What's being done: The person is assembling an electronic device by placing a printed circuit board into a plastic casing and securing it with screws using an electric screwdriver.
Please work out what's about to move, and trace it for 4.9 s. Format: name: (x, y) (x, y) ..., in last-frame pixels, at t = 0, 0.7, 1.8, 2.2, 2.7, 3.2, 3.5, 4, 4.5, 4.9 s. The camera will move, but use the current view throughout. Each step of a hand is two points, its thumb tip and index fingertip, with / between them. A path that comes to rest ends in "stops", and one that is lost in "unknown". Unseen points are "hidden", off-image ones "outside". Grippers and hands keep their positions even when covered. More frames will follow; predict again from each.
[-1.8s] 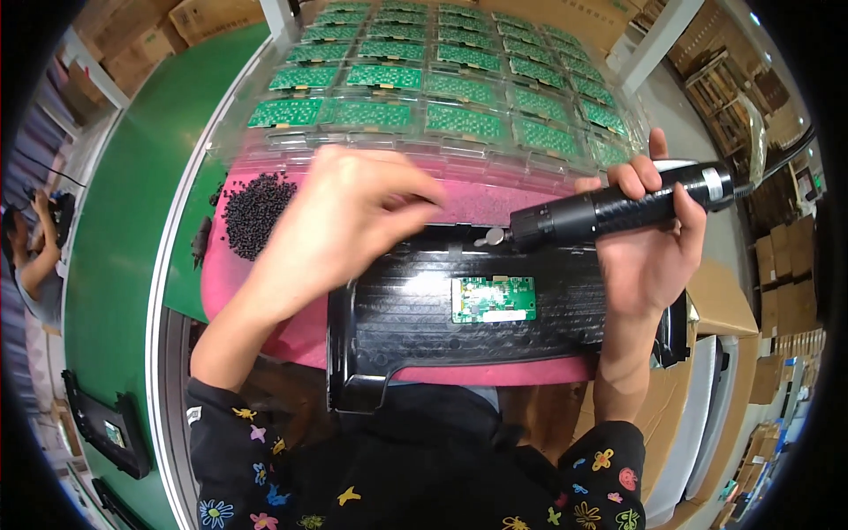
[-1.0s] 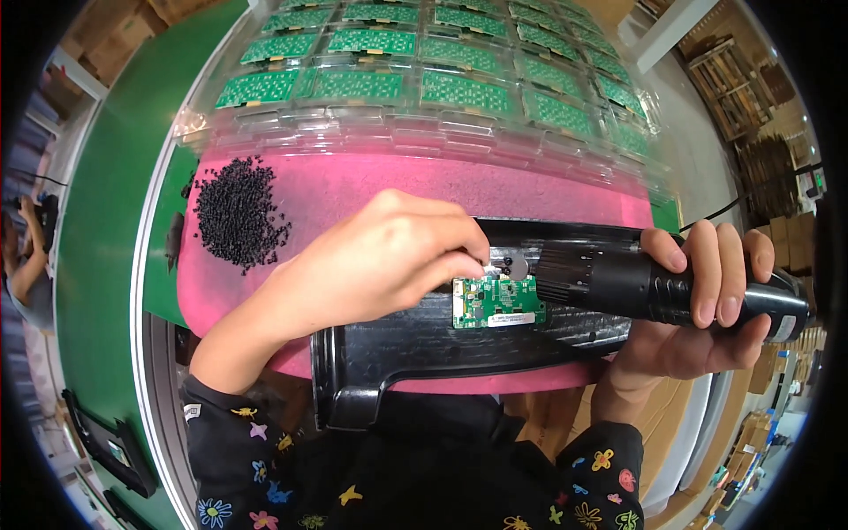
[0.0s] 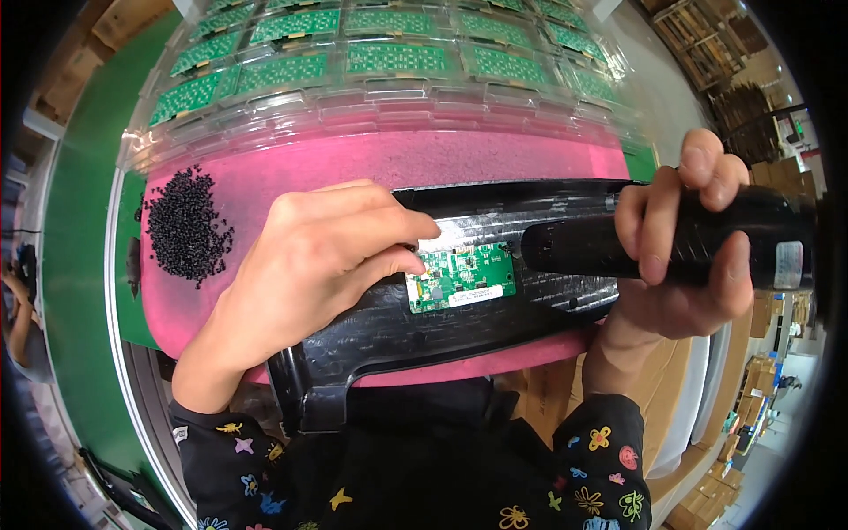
black electric screwdriver: (662, 241) (650, 226) (631, 319) (627, 328) (585, 323) (502, 328) (505, 333) (601, 313) (605, 288) (557, 267)
left hand: (419, 263)/(421, 235) (410, 313)/(409, 288) (446, 319)/(438, 298) (435, 309)/(441, 297) (413, 203)/(384, 214) (411, 227)/(409, 211) (414, 244)/(419, 222) (410, 283)/(409, 268) (424, 259)/(421, 246) (414, 218)/(378, 224)
right hand: (742, 259)/(710, 184) (682, 215)/(647, 157) (753, 380)/(750, 308) (719, 406)/(721, 319) (663, 415)/(655, 308) (476, 404)/(488, 267) (536, 466)/(489, 270) (750, 408)/(704, 288) (764, 361)/(703, 246) (680, 291)/(565, 172)

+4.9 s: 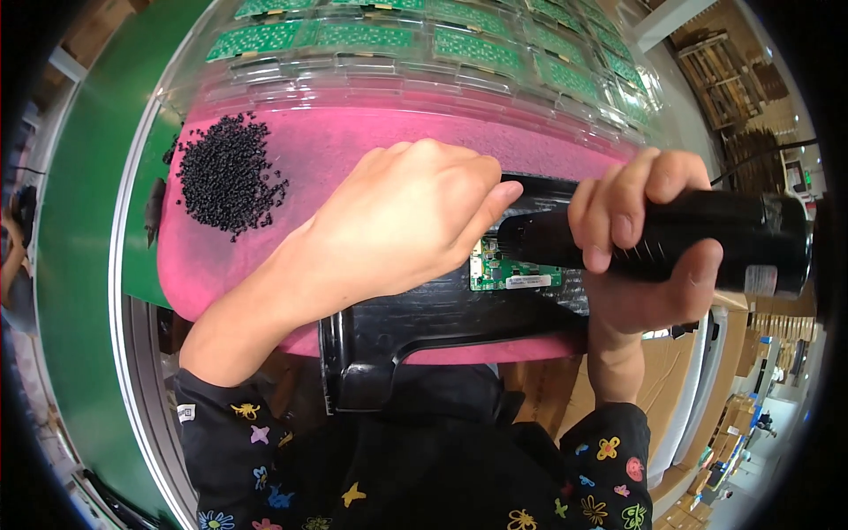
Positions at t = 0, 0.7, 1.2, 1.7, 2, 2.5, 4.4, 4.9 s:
black electric screwdriver: (649, 238) (647, 221) (668, 278) (697, 279) (698, 273) (702, 267) (630, 164) (630, 164)
left hand: (491, 197)/(455, 197) (462, 225)/(460, 207) (492, 257)/(491, 236) (450, 291)/(497, 228) stops
right hand: (733, 252)/(652, 173) (689, 239)/(621, 171) (772, 341)/(755, 268) (788, 338)/(767, 248) (784, 316)/(751, 234) (759, 364)/(730, 246) (672, 380)/(683, 388) (684, 390)/(688, 399)

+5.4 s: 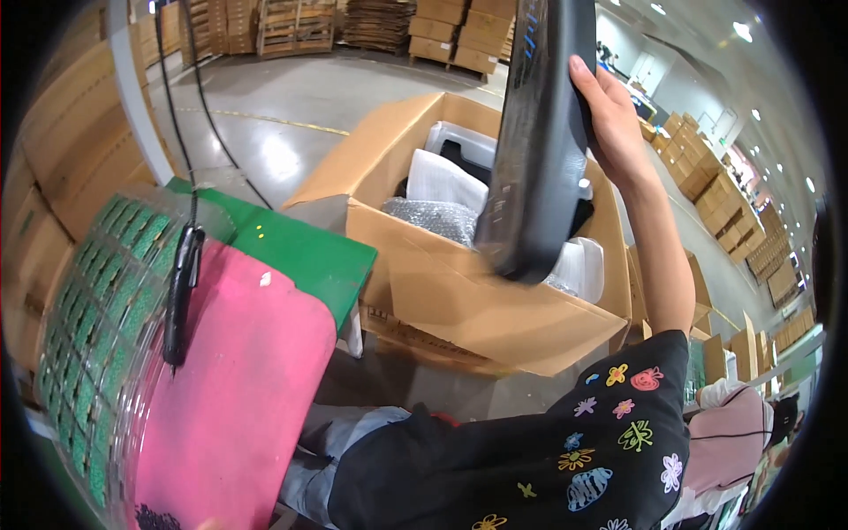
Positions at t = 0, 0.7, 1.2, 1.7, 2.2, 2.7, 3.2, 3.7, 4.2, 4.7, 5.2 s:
black electric screwdriver: (182, 294) (182, 294) (182, 294) (182, 294) (182, 294) (182, 294) (182, 294) (182, 294) (182, 294) (192, 287) (121, 342)
black plastic casing: (541, 119) (261, 398) (258, 408) (264, 411) (263, 421) stops
green circuit board: hidden (123, 265) (123, 265) (132, 254) (87, 310) (150, 460) (183, 438) (227, 442) (234, 440) (233, 431) (233, 431)
left hand: outside/(201, 527) outside/(200, 529) (183, 469)/(158, 450) (185, 466)/(168, 454) (163, 465)/(133, 443) (184, 474)/(136, 445) (211, 477)/(164, 439) (235, 487)/(202, 453) (236, 488)/(203, 458) outside/(164, 522) (171, 525)/(165, 516)
right hand: (575, 55)/(553, 74) (291, 415)/(265, 418) (168, 243)/(155, 232) (169, 218)/(138, 218) (113, 283)/(97, 258) (138, 401)/(152, 415) (222, 410)/(178, 376) (255, 411)/(213, 399) (259, 413)/(213, 400) (189, 258)/(171, 232) (86, 333)/(83, 327)

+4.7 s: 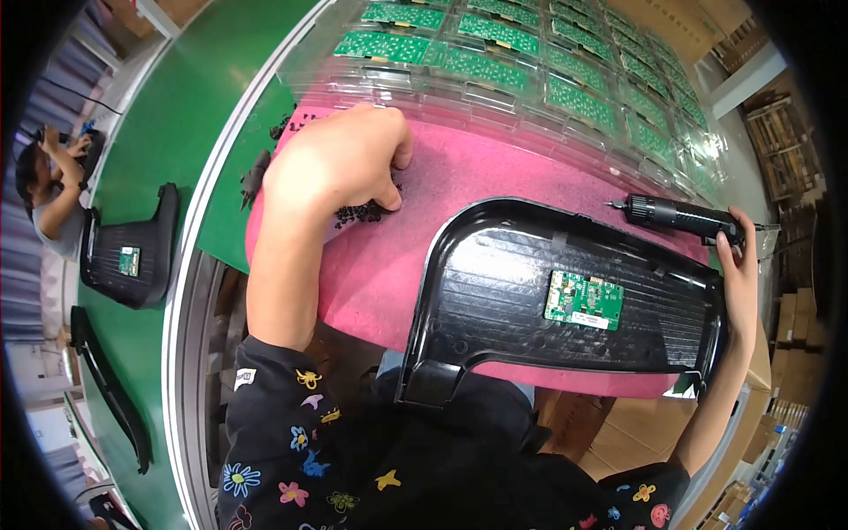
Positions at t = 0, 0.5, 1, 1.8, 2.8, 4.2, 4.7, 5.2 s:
black electric screwdriver: (682, 219) (698, 176) (701, 260) (719, 297) (744, 245) (710, 259) (686, 215) (652, 167)
left hand: (386, 193)/(391, 157) (392, 169)/(404, 161) (562, 243)/(577, 229) (570, 252)/(587, 244) (554, 270)/(564, 263) (561, 264)/(563, 246) (546, 194)/(524, 196) (508, 227)/(502, 216)
right hand: (722, 235)/(735, 206) (742, 158)/(713, 121) (800, 285)/(772, 192) (779, 385)/(793, 312) (778, 225)/(743, 204) (798, 303)/(783, 246) (739, 196)/(690, 165) (642, 117)/(611, 125)

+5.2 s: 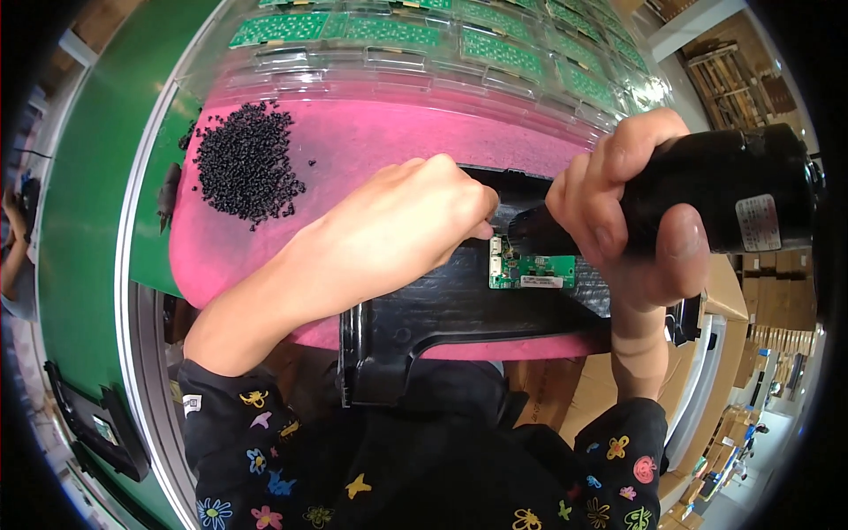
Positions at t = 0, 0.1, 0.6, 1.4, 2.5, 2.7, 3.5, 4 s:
black electric screwdriver: (662, 205) (661, 215) (679, 201) (675, 247) (624, 288) (638, 306) (655, 286) (701, 276)
left hand: (473, 233)/(463, 218) (471, 234)/(461, 220) (478, 241)/(470, 227) (521, 259)/(509, 234) (482, 236)/(472, 222) (491, 230)/(478, 214) (504, 270)/(500, 245) (519, 316)/(527, 172)
right hand: (697, 215)/(624, 156) (703, 232)/(622, 161) (695, 211)/(627, 155) (787, 284)/(749, 215) (647, 415)/(615, 276) (633, 432)/(596, 298) (736, 377)/(744, 285) (756, 330)/(735, 259)

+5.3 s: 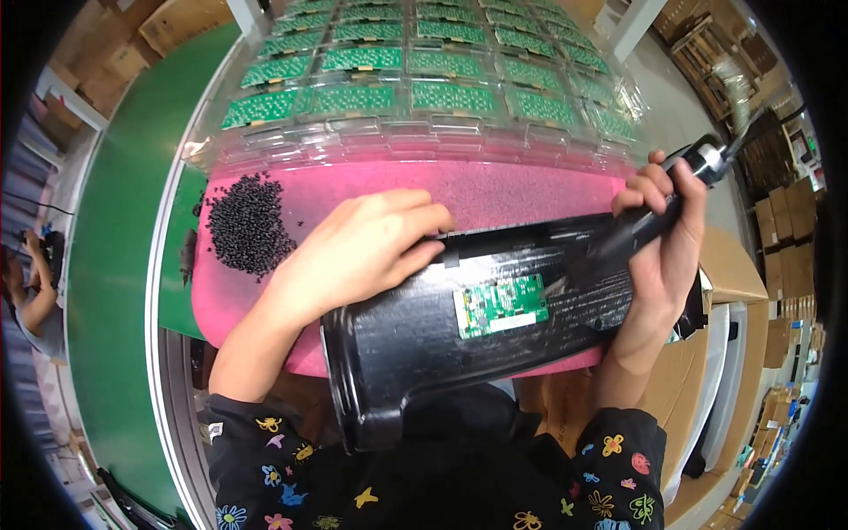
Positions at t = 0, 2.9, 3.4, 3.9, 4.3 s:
black electric screwdriver: (643, 219) (664, 205) stops
black plastic casing: (501, 311) hidden hidden hidden (119, 494)
black plastic casing: hidden (665, 400) (779, 416) (730, 423) (587, 331)
green circuit board: (502, 306) hidden hidden hidden (123, 496)
right hand: (685, 167)/(660, 160) (662, 387)/(660, 396) (777, 431)/(770, 438) (799, 384)/(795, 361) (625, 360)/(622, 336)

